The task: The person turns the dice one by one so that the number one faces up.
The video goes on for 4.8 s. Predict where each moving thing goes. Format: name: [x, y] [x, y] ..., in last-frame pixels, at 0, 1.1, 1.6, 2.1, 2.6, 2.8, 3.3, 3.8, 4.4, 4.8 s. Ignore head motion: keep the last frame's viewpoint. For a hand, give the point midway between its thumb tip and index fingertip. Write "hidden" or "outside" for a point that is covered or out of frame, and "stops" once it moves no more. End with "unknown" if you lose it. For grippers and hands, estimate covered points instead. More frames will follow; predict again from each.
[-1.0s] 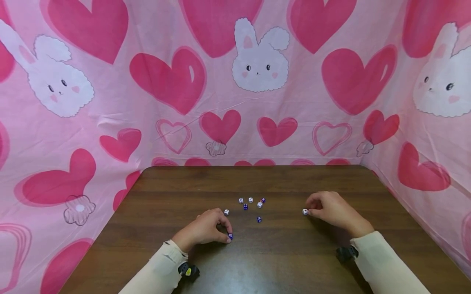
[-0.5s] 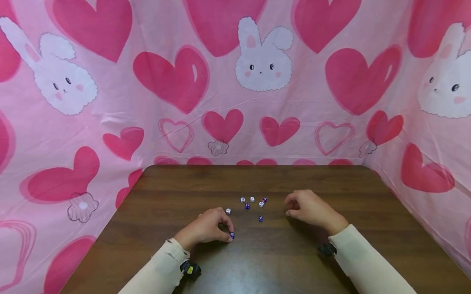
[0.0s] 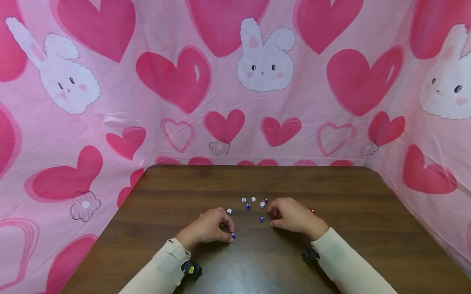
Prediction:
blue die: [262, 219] [262, 220] [270, 228] [288, 239] stops
right hand: [270, 222] [263, 224] [271, 231] [288, 244] stops

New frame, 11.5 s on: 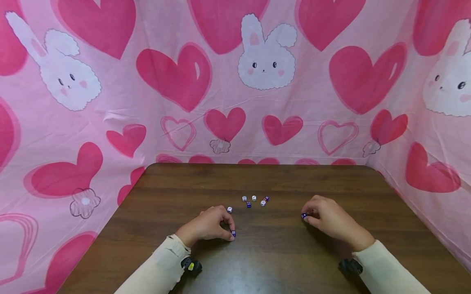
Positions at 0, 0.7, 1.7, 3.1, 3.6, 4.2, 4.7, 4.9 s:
blue die: [304, 216] [317, 205] [319, 212] [317, 211] hidden hidden [316, 211] [316, 211]
right hand: [305, 219] [319, 207] [319, 215] [317, 215] [303, 210] [277, 201] [266, 202] [265, 204]

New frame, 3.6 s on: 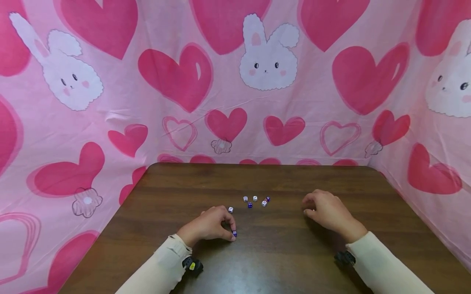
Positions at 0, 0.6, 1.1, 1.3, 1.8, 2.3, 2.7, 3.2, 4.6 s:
red die: [266, 201] [266, 201] [266, 201] [266, 201] hidden hidden hidden [279, 225] [286, 234]
right hand: [305, 211] [278, 202] [267, 203] [267, 204] [266, 207] [268, 211] [273, 218] [281, 230] [286, 239]

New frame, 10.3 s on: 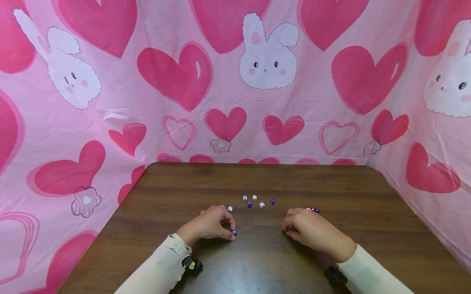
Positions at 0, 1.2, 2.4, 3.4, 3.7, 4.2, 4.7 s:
red die: [286, 232] [287, 232] [287, 233] [297, 220] [303, 215] [315, 209] [323, 207]
right hand: [286, 237] [289, 236] [286, 237] [298, 225] [303, 220] [316, 212] [324, 211]

